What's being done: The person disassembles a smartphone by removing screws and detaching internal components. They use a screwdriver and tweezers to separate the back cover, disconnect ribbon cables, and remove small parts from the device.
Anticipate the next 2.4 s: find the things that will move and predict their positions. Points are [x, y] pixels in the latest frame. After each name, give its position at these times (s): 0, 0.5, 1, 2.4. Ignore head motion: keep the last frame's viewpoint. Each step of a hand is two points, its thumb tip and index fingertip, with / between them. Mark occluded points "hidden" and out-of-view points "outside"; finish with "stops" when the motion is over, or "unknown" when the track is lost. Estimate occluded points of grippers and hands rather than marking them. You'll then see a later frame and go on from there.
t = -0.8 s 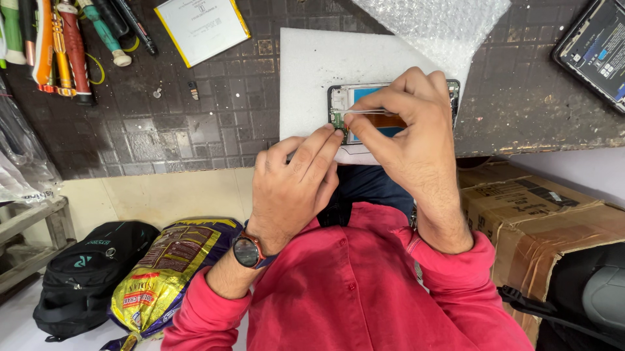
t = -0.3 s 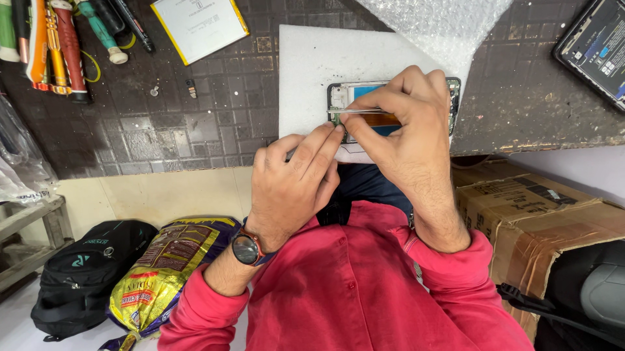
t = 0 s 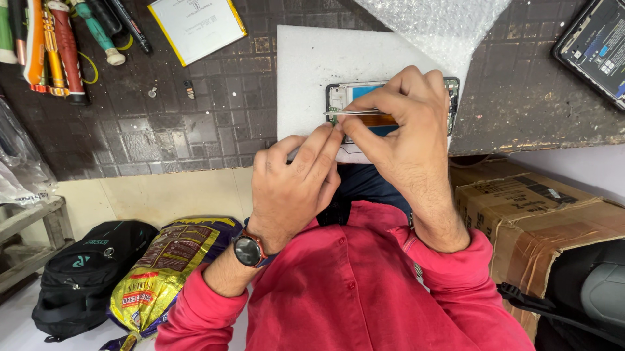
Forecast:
metal tweezers: [361, 113] [370, 119] [379, 123] [356, 145]
left hand: [329, 160]/[338, 126] [329, 165]/[338, 126] [329, 166]/[339, 125] [332, 170]/[340, 140]
right hand: [346, 119]/[352, 107] [358, 110]/[364, 103] [370, 107]/[372, 102] [373, 130]/[351, 115]

